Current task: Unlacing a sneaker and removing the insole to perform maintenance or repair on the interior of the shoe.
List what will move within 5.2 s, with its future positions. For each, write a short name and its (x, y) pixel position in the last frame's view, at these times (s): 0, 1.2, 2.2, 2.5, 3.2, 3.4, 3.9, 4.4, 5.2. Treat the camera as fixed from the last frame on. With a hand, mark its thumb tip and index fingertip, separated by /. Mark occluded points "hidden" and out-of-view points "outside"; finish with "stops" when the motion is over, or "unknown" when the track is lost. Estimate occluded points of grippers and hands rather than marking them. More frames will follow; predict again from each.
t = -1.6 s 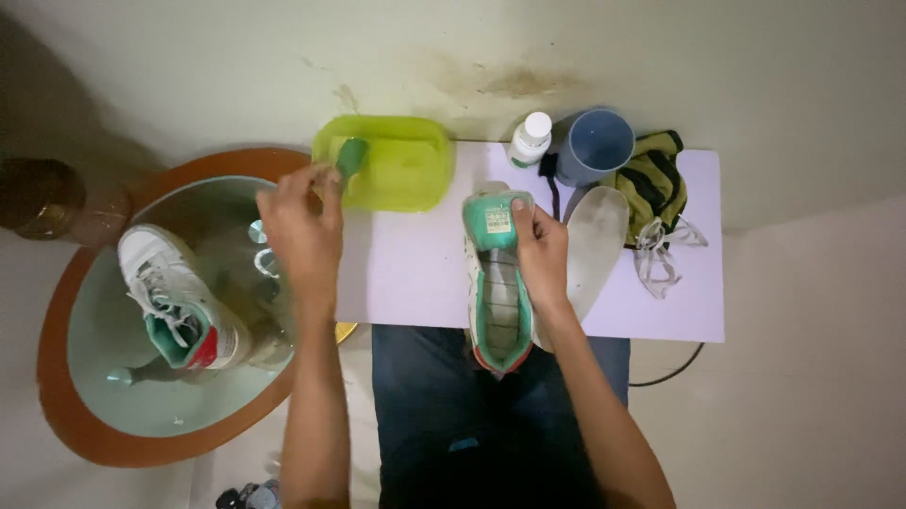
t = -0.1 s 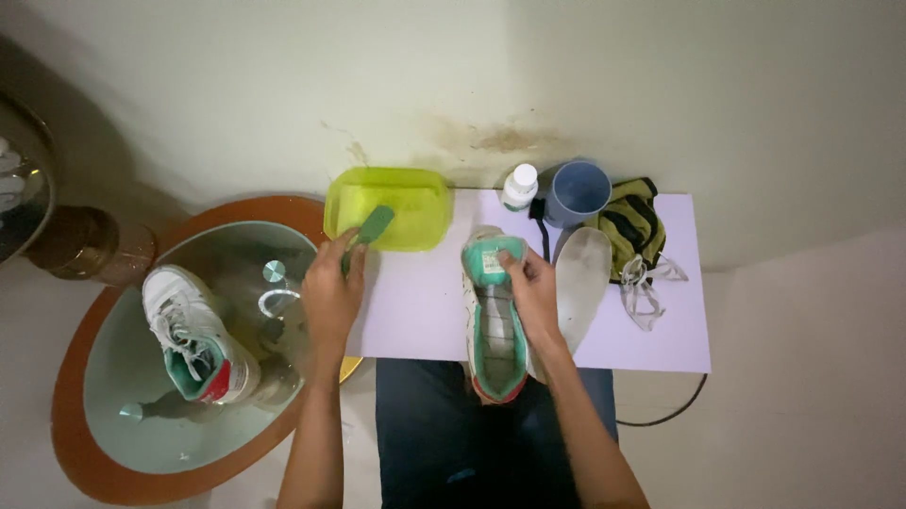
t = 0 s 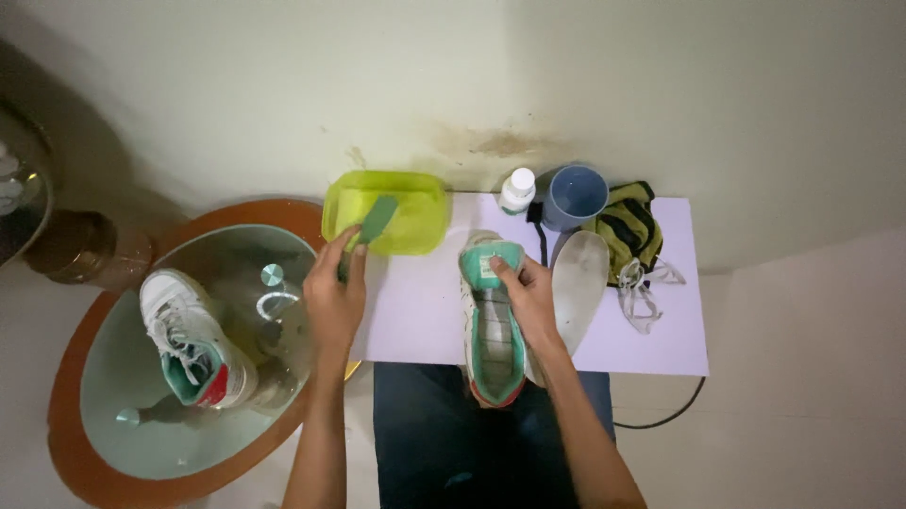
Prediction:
green scrub brush: (368, 230) (433, 249) (465, 248) (494, 253) (498, 257) (433, 247) (469, 247) (444, 244) (434, 239)
left hand: (357, 244)/(361, 228) (419, 246)/(412, 235) (450, 239)/(437, 216) (475, 244)/(468, 225) (480, 249)/(472, 235) (420, 243)/(408, 228) (455, 243)/(445, 227) (433, 236)/(430, 238) (420, 234)/(413, 237)
right hand: (501, 263)/(498, 278) (494, 266)/(490, 265) (497, 268)/(491, 259) (507, 278)/(504, 270) (502, 275)/(500, 277) (495, 260)/(492, 252) (493, 262)/(493, 250) (466, 261)/(473, 254) (473, 268)/(481, 255)

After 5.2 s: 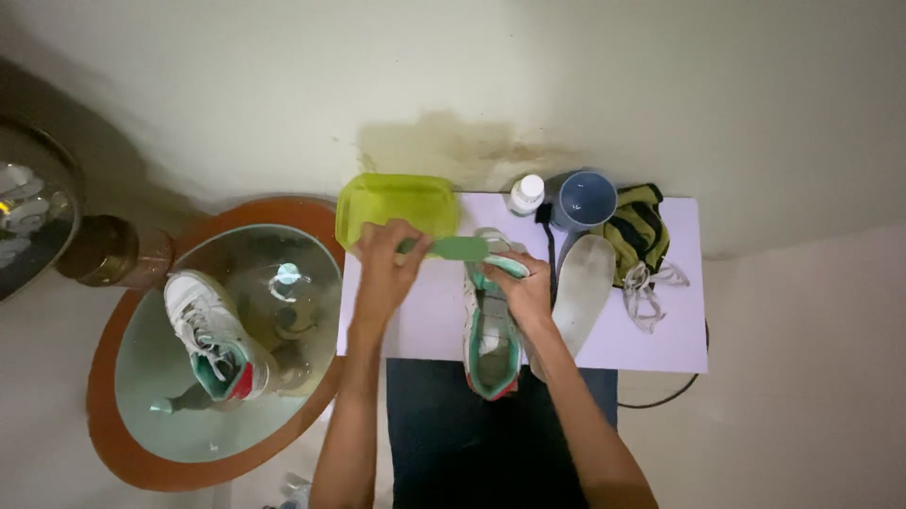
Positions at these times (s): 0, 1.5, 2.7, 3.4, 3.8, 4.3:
green scrub brush: (443, 247) (466, 251) (497, 267) (492, 264) (477, 269) (459, 250)
left hand: (430, 243)/(423, 246) (441, 238)/(438, 255) (474, 242)/(470, 266) (469, 240)/(461, 268) (458, 249)/(445, 271) (441, 234)/(436, 250)
right hand: (480, 268)/(488, 256) (486, 266)/(493, 258) (488, 275)/(489, 265) stops

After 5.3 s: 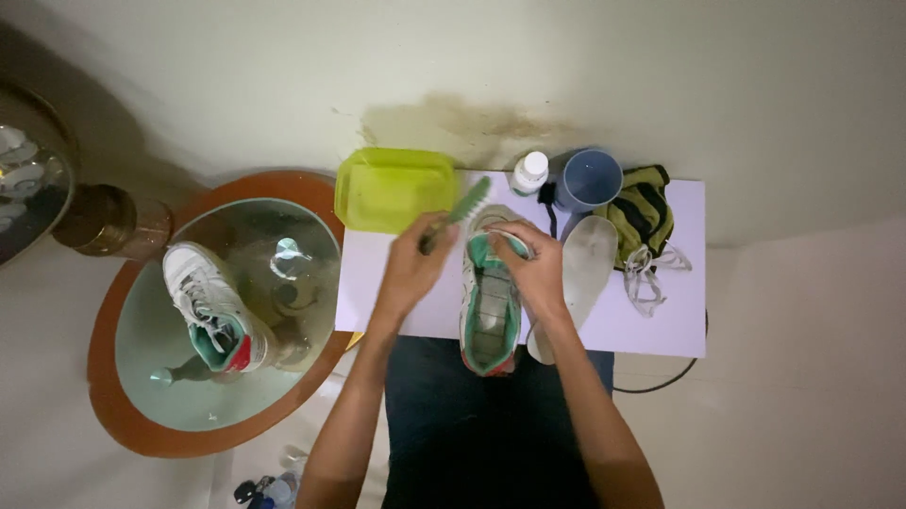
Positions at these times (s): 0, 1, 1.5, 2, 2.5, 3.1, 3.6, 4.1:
green scrub brush: (456, 213) (463, 218) (453, 246) (477, 247) (489, 263) (476, 238) (485, 254) (391, 188)
left hand: (455, 226)/(454, 219) (445, 222)/(454, 217) (445, 230)/(451, 206) (473, 223)/(480, 206) (498, 253)/(518, 209) (474, 214)/(480, 174) (487, 235)/(499, 203) (369, 174)/(356, 157)
right hand: (489, 233)/(484, 227) (498, 236)/(502, 269) (493, 233)/(512, 270) (499, 224)/(514, 262) (506, 224)/(510, 259) (498, 220)/(514, 259) stops

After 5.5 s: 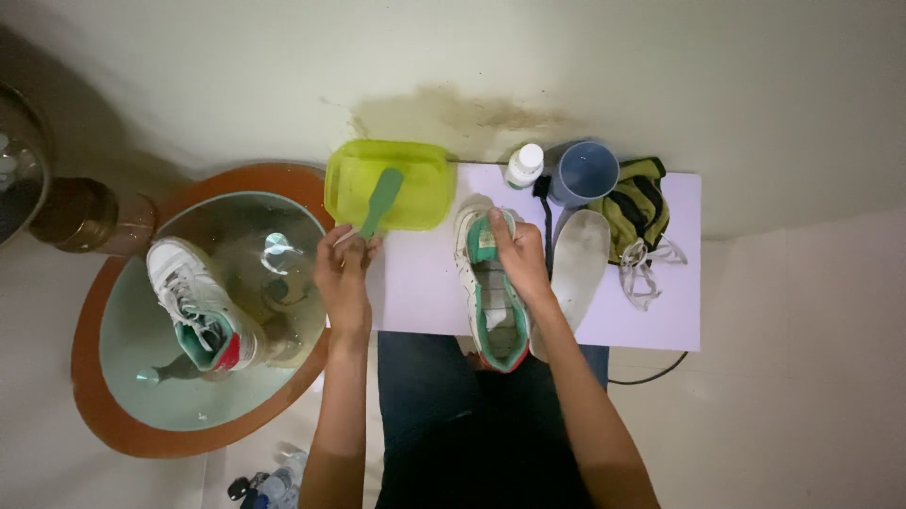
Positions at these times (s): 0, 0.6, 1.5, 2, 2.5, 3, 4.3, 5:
green scrub brush: (378, 205) (457, 235) (466, 213) (481, 243) (461, 214) (483, 247) (472, 242) (456, 200)
left hand: (357, 242)/(348, 226) (427, 220)/(437, 213) (454, 171)/(449, 172) (478, 211)/(478, 217) (443, 166)/(437, 175) (480, 219)/(479, 224) (459, 214)/(450, 217) (426, 144)/(409, 157)

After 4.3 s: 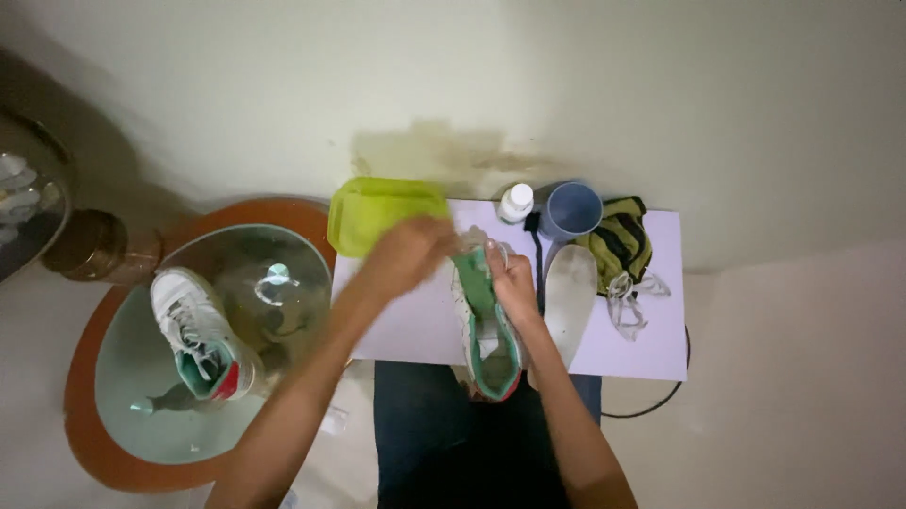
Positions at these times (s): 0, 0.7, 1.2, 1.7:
green scrub brush: (467, 271) (453, 232) (463, 252) (464, 255)
left hand: (455, 245)/(446, 248) (425, 181)/(409, 192) (444, 218)/(442, 219) (447, 212)/(434, 224)
right hand: (494, 245)/(500, 285) (500, 245)/(498, 281) (500, 246)/(496, 281) (493, 241)/(516, 273)

